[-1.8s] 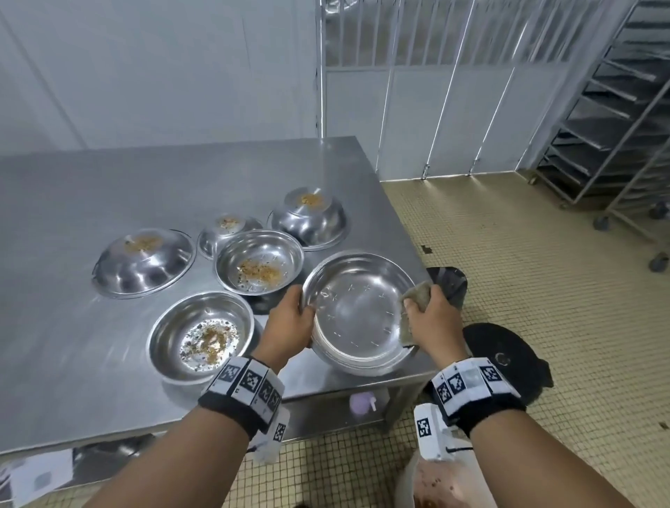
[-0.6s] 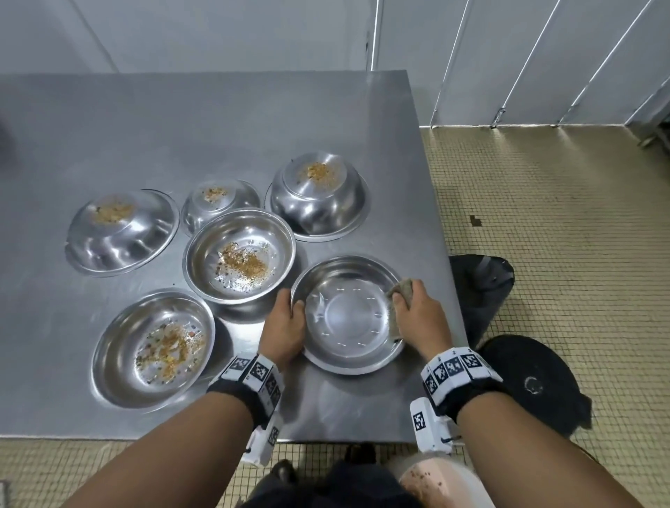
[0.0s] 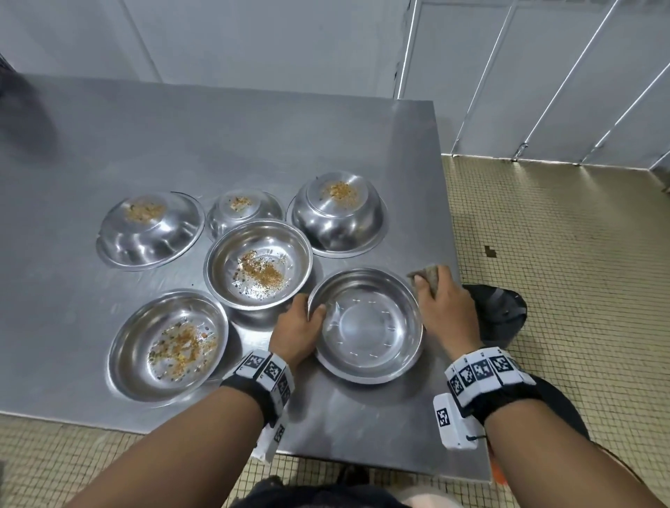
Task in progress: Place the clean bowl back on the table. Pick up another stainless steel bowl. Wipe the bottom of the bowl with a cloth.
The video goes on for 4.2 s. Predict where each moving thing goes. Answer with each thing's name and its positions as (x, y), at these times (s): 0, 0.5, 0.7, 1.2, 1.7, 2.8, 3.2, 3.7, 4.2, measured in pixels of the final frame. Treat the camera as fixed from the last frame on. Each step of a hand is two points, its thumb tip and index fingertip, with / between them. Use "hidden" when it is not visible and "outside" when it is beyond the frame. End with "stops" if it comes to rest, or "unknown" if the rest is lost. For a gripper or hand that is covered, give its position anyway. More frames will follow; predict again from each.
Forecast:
stainless steel bowl: (167, 346) (184, 344) (182, 345) (193, 349) (219, 363) outside outside outside outside
gray-brown cloth: (425, 279) (231, 311) (211, 323) (224, 328) (255, 360) outside outside outside outside
left hand: (324, 304)/(314, 310) (150, 300)/(154, 310) (127, 324)/(107, 316) (131, 336)/(141, 328) (157, 342)/(169, 333) outside outside outside outside
right hand: (418, 277)/(427, 282) (221, 302)/(228, 302) (204, 323)/(213, 325) (213, 329)/(226, 332) (245, 353)/(256, 357) outside outside outside outside

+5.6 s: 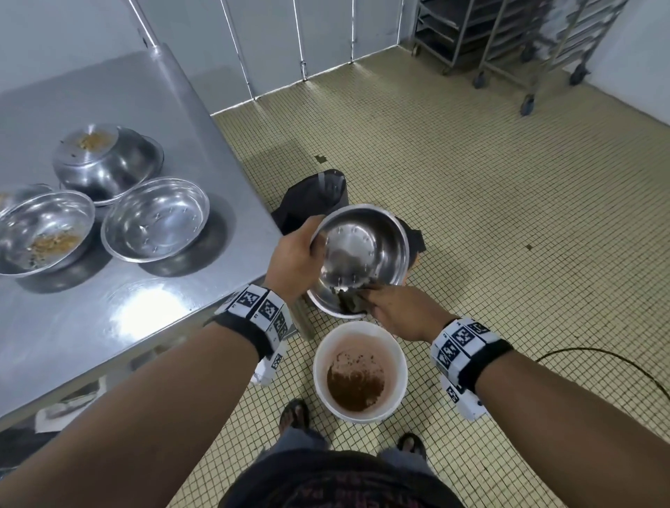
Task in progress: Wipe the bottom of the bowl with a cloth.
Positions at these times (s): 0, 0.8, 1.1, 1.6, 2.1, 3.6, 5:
stainless steel bowl: (357, 260) (376, 269) (372, 272) (358, 272) (363, 262) (362, 266) (348, 257)
gray-brown cloth: (354, 297) (363, 300) (365, 313) (370, 267) (344, 298) (360, 263) (353, 247)
left hand: (322, 231)/(329, 218) (340, 246)/(346, 228) (337, 252)/(343, 233) (325, 253)/(332, 234) (321, 239)/(329, 223) (323, 238)/(333, 230) (310, 225)/(319, 218)
right hand: (368, 306)/(359, 300) (365, 299)/(355, 284) (368, 315)/(358, 306) (381, 274)/(374, 268) (343, 308)/(336, 286) (373, 276)/(369, 255) (369, 252)/(365, 233)

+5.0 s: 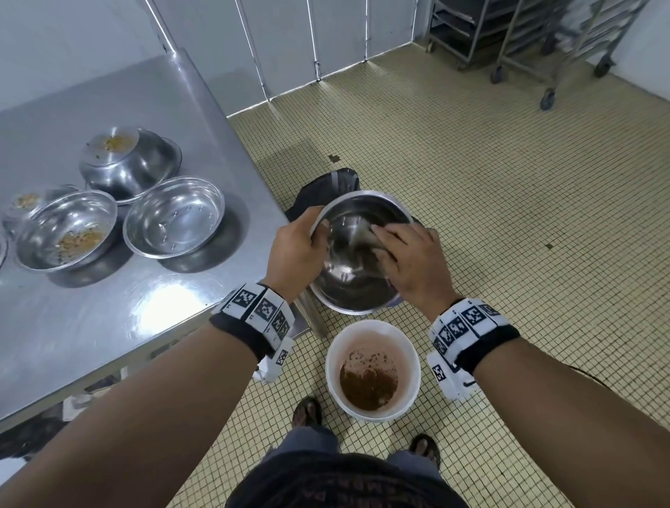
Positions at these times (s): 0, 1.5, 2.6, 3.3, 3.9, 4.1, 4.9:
stainless steel bowl: (360, 252) (353, 251) (368, 264) (366, 262) (366, 277) stops
gray-brown cloth: (365, 243) (348, 272) (376, 237) (379, 257) (376, 270) (373, 268) (368, 261)
left hand: (322, 220)/(331, 214) (313, 217)/(323, 225) (338, 241)/(344, 220) (335, 232)/(339, 221) (331, 242)/(338, 244) (331, 240)/(339, 244) (327, 235)/(337, 242)
right hand: (381, 247)/(377, 229) (363, 270)/(350, 261) (392, 268)/(385, 236) (396, 274)/(389, 251) (380, 280)/(383, 259) (371, 277)/(383, 268) (355, 303)/(371, 254)

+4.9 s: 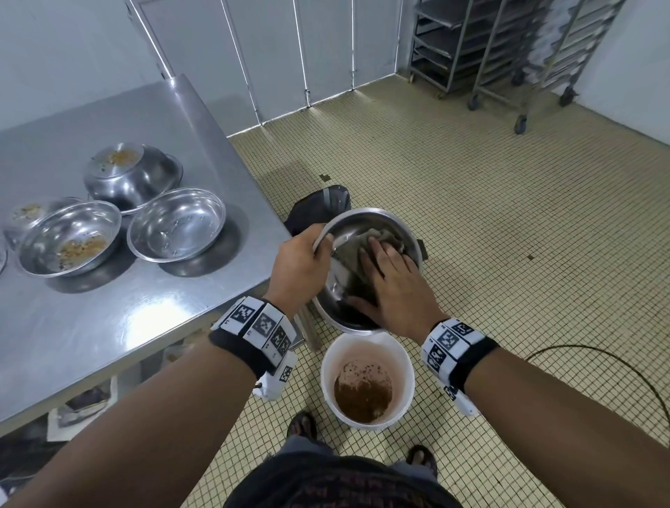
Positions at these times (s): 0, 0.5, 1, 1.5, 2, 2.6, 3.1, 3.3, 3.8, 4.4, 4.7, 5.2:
stainless steel bowl: (365, 270) (353, 267) (358, 266) (343, 256) (355, 263) (366, 246) (387, 235) (386, 227) (390, 237) (385, 224) (386, 242) (390, 206)
gray-brown cloth: (362, 258) (360, 292) (362, 317) (388, 270) (365, 217) (392, 203) (419, 193) (427, 189) (428, 194) (429, 187) (414, 192) (440, 183)
left hand: (326, 231)/(335, 238) (320, 227)/(330, 234) (323, 228)/(330, 237) (308, 223)/(318, 230) (324, 219)/(333, 225) (331, 198)/(344, 193) (351, 188)/(364, 189) (355, 177)/(368, 177) (361, 183)/(381, 176) (354, 169)/(370, 166) (369, 180)/(384, 181) (346, 165)/(365, 165)
right hand: (351, 296)/(365, 252) (368, 303)/(359, 286) (370, 327)/(354, 301) (401, 272)/(388, 266) (363, 242)/(381, 206) (395, 203)/(400, 200) (417, 191)/(422, 182) (426, 190)/(433, 155) (423, 191)/(425, 192) (424, 186)/(430, 177) (413, 193)/(410, 183) (435, 175)/(440, 173)

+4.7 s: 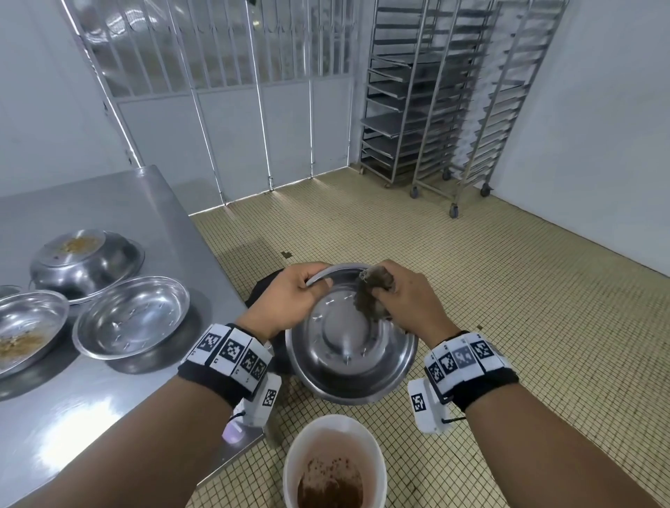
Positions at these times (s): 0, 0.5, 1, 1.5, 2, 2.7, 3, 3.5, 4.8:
stainless steel bowl: (351, 333) (353, 300) (357, 320) (354, 314) (353, 295) (351, 309) (345, 295) (351, 284) (346, 273)
gray-brown cloth: (373, 287) (394, 279) (385, 279) (380, 268) (388, 257) (386, 276) (389, 278) (397, 268) (395, 268)
left hand: (334, 279)/(347, 279) (314, 266)/(330, 266) (328, 272)/(340, 277) (324, 268)/(332, 280) (311, 256)/(327, 261) (321, 264)/(335, 261) (308, 255)/(323, 250) (310, 255)/(322, 245) (304, 243)/(318, 240)
right hand: (371, 287)/(368, 279) (389, 272)/(393, 271) (382, 277)/(382, 271) (377, 269)/(376, 263) (386, 256)/(389, 256) (383, 275)/(384, 266) (385, 273)/(390, 265) (396, 262)/(398, 254) (393, 263)/(397, 255)

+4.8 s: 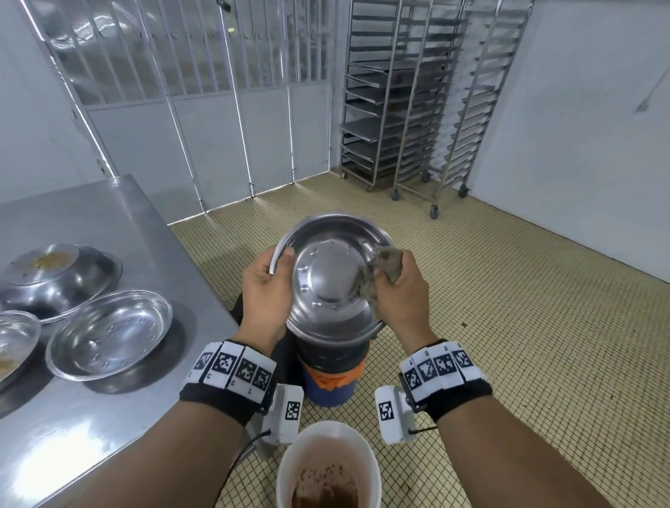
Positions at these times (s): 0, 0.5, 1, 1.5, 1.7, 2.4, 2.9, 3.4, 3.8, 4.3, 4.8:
stainless steel bowl: (333, 279) (340, 289) (339, 290) (343, 292) (351, 298) (347, 284) (346, 281) (346, 285) (348, 282) (351, 285) (348, 294)
gray-brown cloth: (381, 271) (385, 283) (386, 277) (388, 288) (386, 265) (391, 281) (390, 278) (392, 280) stops
left hand: (290, 251)/(304, 247) (296, 263)/(309, 260) (300, 255)/(313, 246) (304, 257)/(317, 248) (313, 258)/(326, 250) (301, 254)/(315, 247) (302, 261)/(309, 252) (307, 255)/(321, 249) (309, 252)/(323, 244) (313, 255)/(326, 247) (308, 263)/(322, 261)
right hand: (378, 267)/(382, 258) (384, 278)/(389, 272) (385, 271)/(390, 268) (383, 281)/(390, 272) (382, 261)/(392, 252) (384, 276)/(393, 269) (390, 272)/(396, 261) (393, 273)/(398, 270) (396, 271)/(402, 268) (394, 275)/(404, 270) (390, 274)/(397, 268)

